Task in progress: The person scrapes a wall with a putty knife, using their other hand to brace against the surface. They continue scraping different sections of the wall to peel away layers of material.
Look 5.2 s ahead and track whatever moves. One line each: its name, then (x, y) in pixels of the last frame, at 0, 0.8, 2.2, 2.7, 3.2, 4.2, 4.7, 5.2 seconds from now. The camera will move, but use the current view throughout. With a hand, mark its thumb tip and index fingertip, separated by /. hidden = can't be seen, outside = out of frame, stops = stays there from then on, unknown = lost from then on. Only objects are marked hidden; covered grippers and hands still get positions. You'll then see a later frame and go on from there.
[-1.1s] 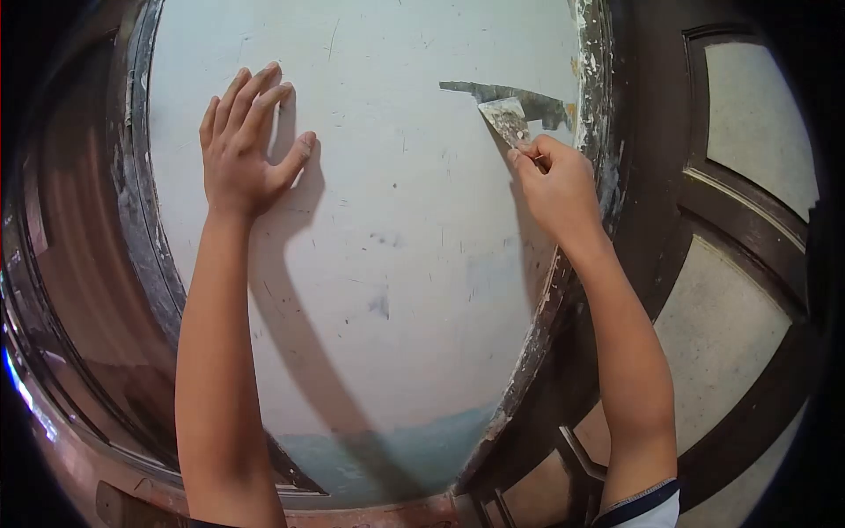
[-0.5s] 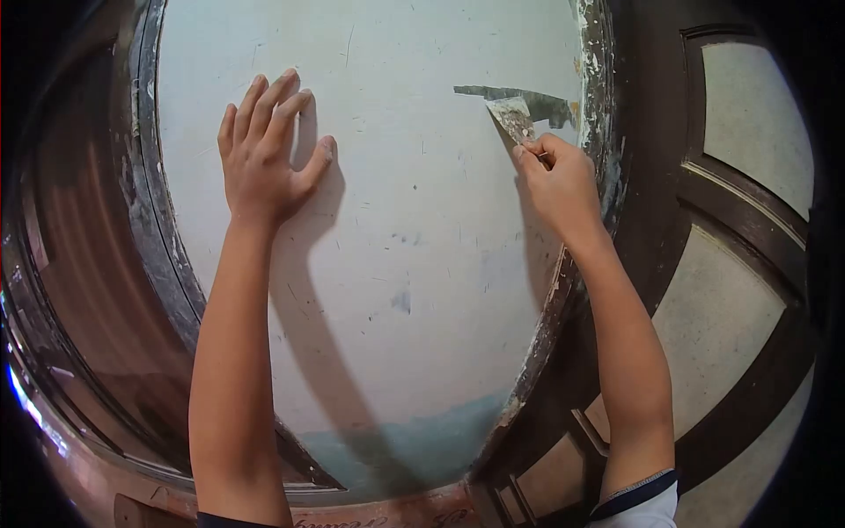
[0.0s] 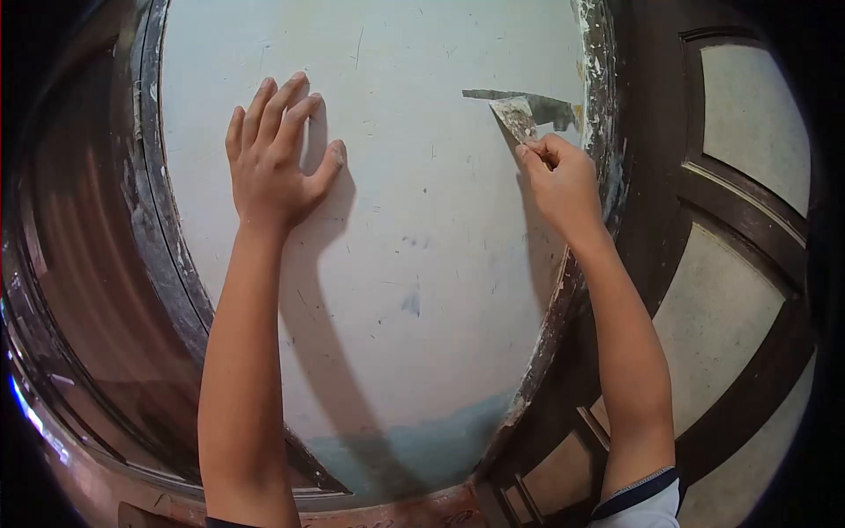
putty knife with yellow handle: (524, 133) (520, 129) (512, 134) (507, 132) (504, 130) (497, 126) (503, 129) (591, 143)
right hand: (522, 149)/(529, 156) (521, 146)/(527, 155) (511, 151)/(513, 158) (508, 151)/(510, 160) (503, 148)/(506, 158) (492, 146)/(496, 157) (507, 161)/(509, 145) (594, 162)/(607, 157)

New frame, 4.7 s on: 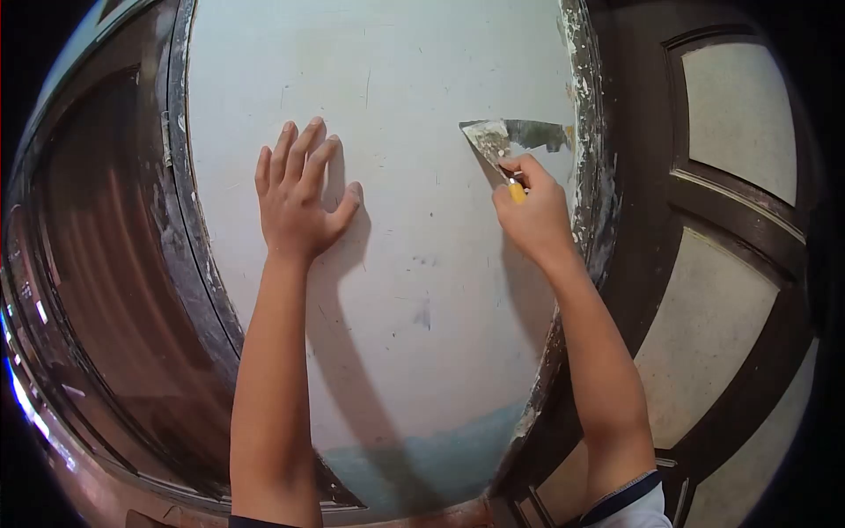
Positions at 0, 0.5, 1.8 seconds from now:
putty knife with yellow handle: (498, 156) (581, 161) (232, 231)
left hand: (346, 186)/(335, 141) (344, 184)/(336, 142) (240, 277)/(220, 226)
right hand: (502, 185)/(504, 170) (583, 179)/(596, 173) (380, 130)/(381, 85)

